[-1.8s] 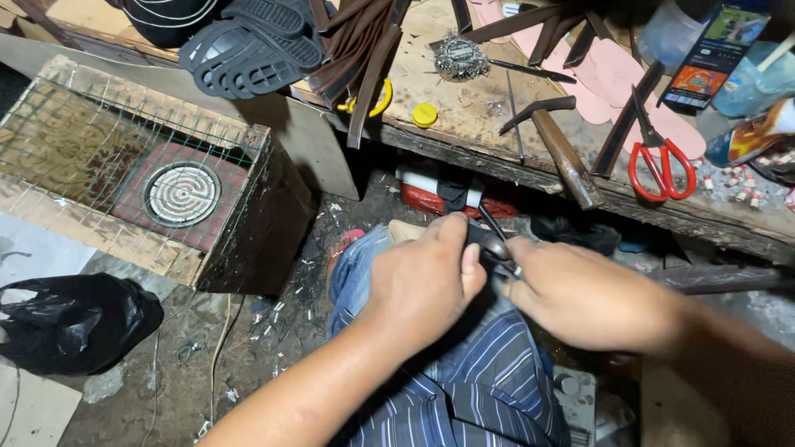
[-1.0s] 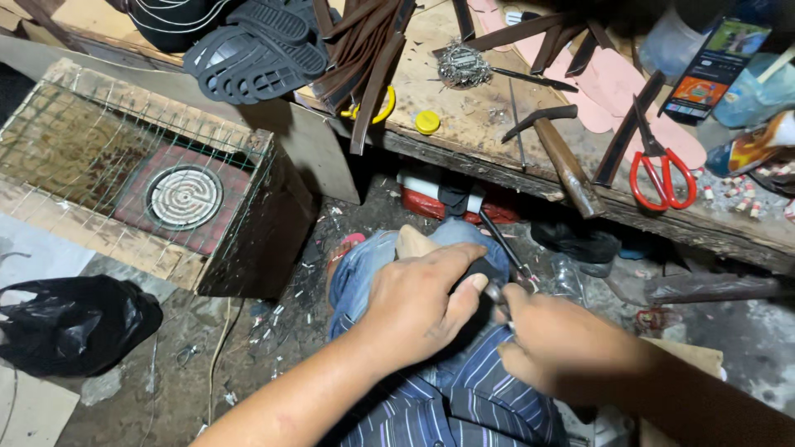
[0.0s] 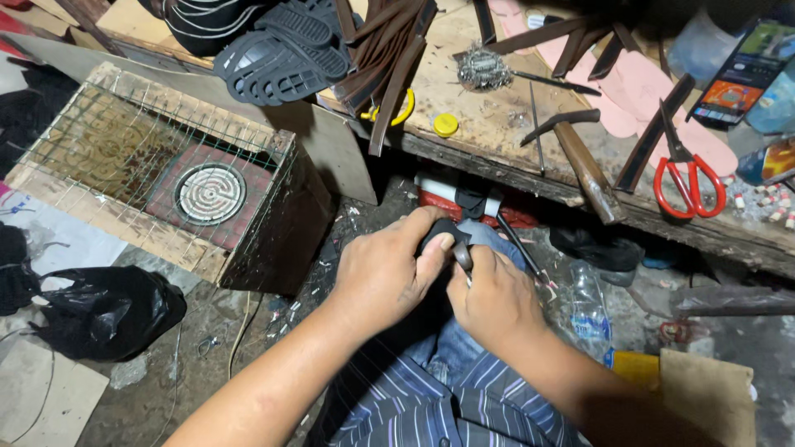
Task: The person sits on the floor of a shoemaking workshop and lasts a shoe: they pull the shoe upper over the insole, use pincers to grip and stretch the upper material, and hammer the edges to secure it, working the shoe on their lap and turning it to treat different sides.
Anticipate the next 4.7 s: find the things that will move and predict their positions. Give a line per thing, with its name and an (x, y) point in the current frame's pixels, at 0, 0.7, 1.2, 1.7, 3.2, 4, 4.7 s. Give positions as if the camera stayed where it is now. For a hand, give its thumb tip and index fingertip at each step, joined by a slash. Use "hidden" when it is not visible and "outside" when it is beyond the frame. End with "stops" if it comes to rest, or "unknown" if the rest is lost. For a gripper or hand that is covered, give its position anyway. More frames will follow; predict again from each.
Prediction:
black shoe with pink insole on a last: (440, 236) (455, 281) (438, 259) (418, 262) (442, 268) (414, 275) (418, 272)
metal pincers with grey handles: (463, 261) (478, 302) (456, 286) (450, 302) (471, 303) (422, 326) (416, 308)
left hand: (446, 240)/(436, 220) (453, 290)/(442, 267) (440, 263)/(431, 245) (419, 265)/(401, 259) (445, 282)/(424, 270) (401, 278)/(390, 265) (401, 287)/(409, 263)
right hand: (455, 274)/(470, 260) (484, 330)/(483, 287) (452, 316)/(467, 283) (437, 329)/(435, 309) (464, 326)/(461, 311) (410, 338)/(402, 339) (415, 333)/(428, 311)

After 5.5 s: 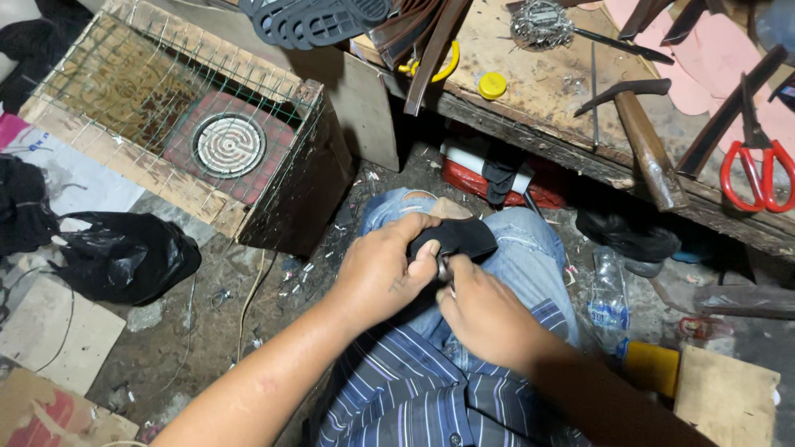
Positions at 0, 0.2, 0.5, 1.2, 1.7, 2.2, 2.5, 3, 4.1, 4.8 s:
black shoe with pink insole on a last: (455, 236) (455, 242) (457, 247) (437, 242) (427, 229) (430, 233) (426, 223) stops
metal pincers with grey handles: (443, 273) (458, 289) (459, 289) (438, 295) (417, 257) (434, 290) (413, 251) (419, 282) (402, 253) (408, 285)
left hand: (432, 248)/(433, 224) (436, 256)/(437, 231) (446, 267)/(445, 243) (415, 250)/(397, 235) (410, 234)/(393, 221) (410, 247)/(390, 235) (405, 234)/(380, 220) (403, 234)/(372, 227) (393, 235)/(368, 225) (393, 235)/(370, 224)
right hand: (443, 299)/(450, 279) (445, 314)/(444, 302) (457, 304)/(464, 291) (424, 297)/(413, 292) (420, 269)/(432, 259) (420, 291)/(412, 286) (414, 264)/(426, 253) (414, 277)/(396, 283) (405, 271)/(418, 261) (393, 278)/(388, 279)

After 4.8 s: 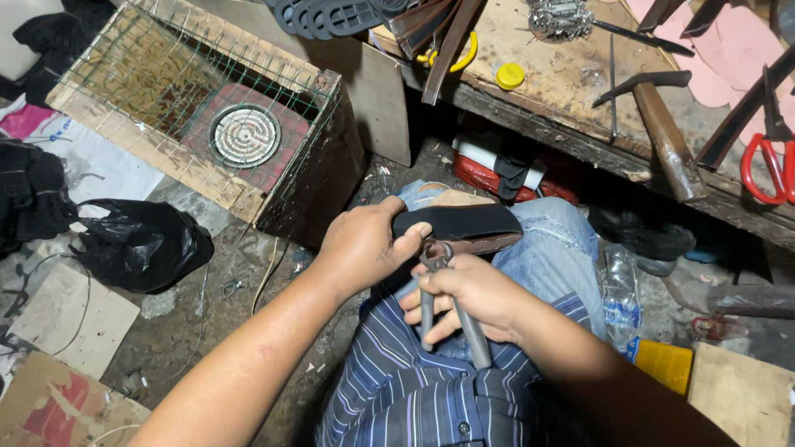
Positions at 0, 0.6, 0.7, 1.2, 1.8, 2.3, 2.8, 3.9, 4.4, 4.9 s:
black shoe with pink insole on a last: (457, 223) (457, 224) (457, 226) (460, 228) (475, 253) (476, 227) (466, 228) (464, 234) (432, 224) (437, 257)
metal pincers with grey handles: (442, 283) (436, 261) (441, 286) (429, 277) (530, 303) stops
wooden-handled hammer: (663, 133) (663, 133) (663, 133) (663, 133) (671, 127) (597, 176) (540, 233) (572, 232) (515, 285) (526, 265)
left hand: (425, 231)/(400, 218) (427, 235)/(392, 231) (426, 240)/(393, 229) (435, 240)/(390, 243) (428, 244)/(406, 243) (443, 229)/(441, 209) (437, 225)/(435, 210) (432, 235)/(432, 214) (416, 222)/(409, 184) (443, 239)/(447, 200)
right hand: (424, 276)/(416, 276) (423, 275)/(425, 277) (424, 276)/(418, 282) (430, 298)/(436, 286) (633, 208)/(670, 180) (580, 237)/(575, 225) (520, 284)/(527, 278) (483, 276)/(498, 260) (509, 272)/(515, 253) (509, 294)/(518, 284)

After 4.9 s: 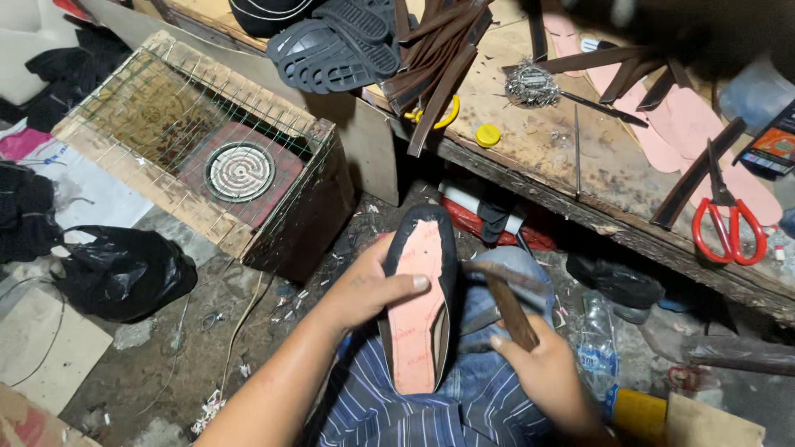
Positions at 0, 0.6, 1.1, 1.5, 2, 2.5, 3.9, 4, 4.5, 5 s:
black shoe with pink insole on a last: (419, 302) (424, 281) (513, 271) (498, 275) (502, 281) (502, 276) (439, 277) (435, 278) (389, 245) (362, 239)
metal pincers with grey handles: (478, 335) (501, 376) (685, 193) stops
wooden-handled hammer: (512, 313) (613, 348) outside (645, 341) (690, 377) (723, 425) (558, 317) (559, 314) (496, 276) (505, 305)
left hand: (425, 284)/(431, 243) (428, 268)/(428, 224) (512, 264)/(527, 241) (486, 315)/(524, 257) (494, 319)/(524, 262) (497, 313)/(527, 258) (461, 315)/(447, 230) (457, 315)/(437, 232) (398, 242)/(378, 218) (327, 192)/(337, 188)
right hand: (496, 341)/(506, 330) (557, 366)/(554, 349) (788, 197)/outside (627, 371)/(625, 349) (647, 424)/(653, 379) (634, 412)/(648, 374) (590, 336)/(607, 299) (593, 328)/(605, 295) (501, 314)/(504, 272) (561, 332)/(519, 297)

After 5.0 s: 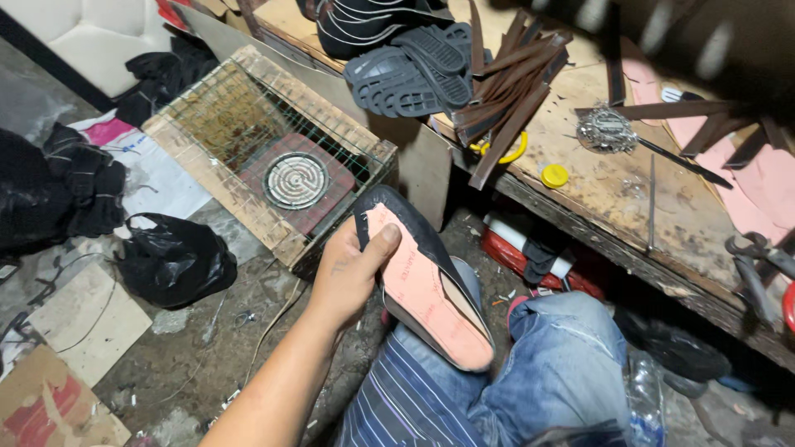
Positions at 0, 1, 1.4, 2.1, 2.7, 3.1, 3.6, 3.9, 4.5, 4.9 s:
black shoe with pink insole on a last: (421, 281) (549, 362) (518, 375) (491, 350) (465, 340) (479, 356) (526, 381) (548, 387) (500, 392) (506, 338)
wooden-handled hammer: (571, 376) outside outside outside outside hidden hidden hidden hidden hidden
left hand: (394, 229)/(402, 225) (509, 356)/(503, 277) (537, 349)/(544, 310) (486, 276)/(482, 278) (460, 274)/(449, 227) (501, 331)/(497, 262) (555, 410)/(553, 296) (577, 440)/(562, 318) outside/(517, 336) (513, 383)/(512, 269)
right hand: (628, 414)/(578, 363) (603, 340)/(587, 297) (559, 365)/(570, 301) (476, 428)/(518, 357) outside/(564, 421) outside (581, 376)/(577, 357) (591, 404)/(594, 393) (547, 445)/(549, 378) (524, 407)/(551, 348)

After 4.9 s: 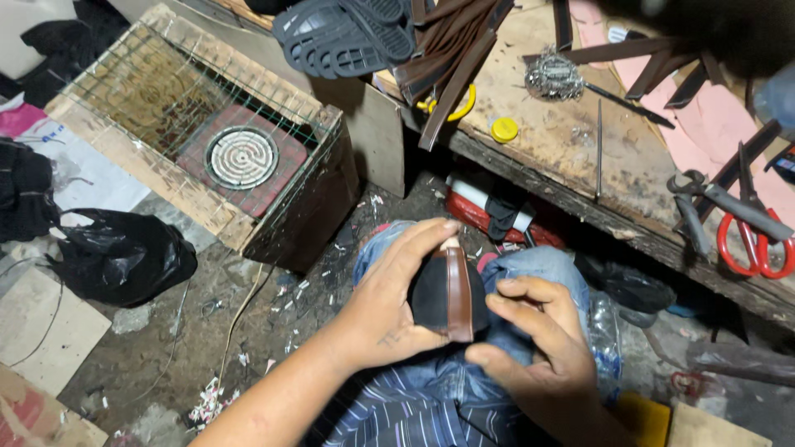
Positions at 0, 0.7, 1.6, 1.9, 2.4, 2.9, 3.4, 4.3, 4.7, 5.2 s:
black shoe with pink insole on a last: (448, 296) (415, 197) (468, 205) (471, 207) (442, 203) (449, 214) (451, 223) (491, 281) (509, 282) (458, 221)
thin metal rod: (599, 149) (599, 149) (599, 149) (604, 140) (629, 243) (476, 287) (475, 288) (501, 333) (518, 327) hidden
left hand: (460, 338)/(449, 227) (434, 190)/(410, 119) (488, 225)/(487, 162) (492, 239)/(484, 162) (465, 235)/(445, 140) (471, 253)/(454, 162) (472, 265)/(461, 175) (484, 304)/(507, 228) (505, 311)/(523, 231) (470, 244)/(465, 176)
right hand: (473, 358)/(495, 299) (513, 346)/(518, 318) (624, 293)/(642, 274) (579, 190)/(605, 168) (623, 263)/(607, 248) (492, 324)/(473, 309) (492, 315)/(473, 309) (518, 367)/(494, 332) (528, 353)/(522, 325) (523, 351)/(516, 327)

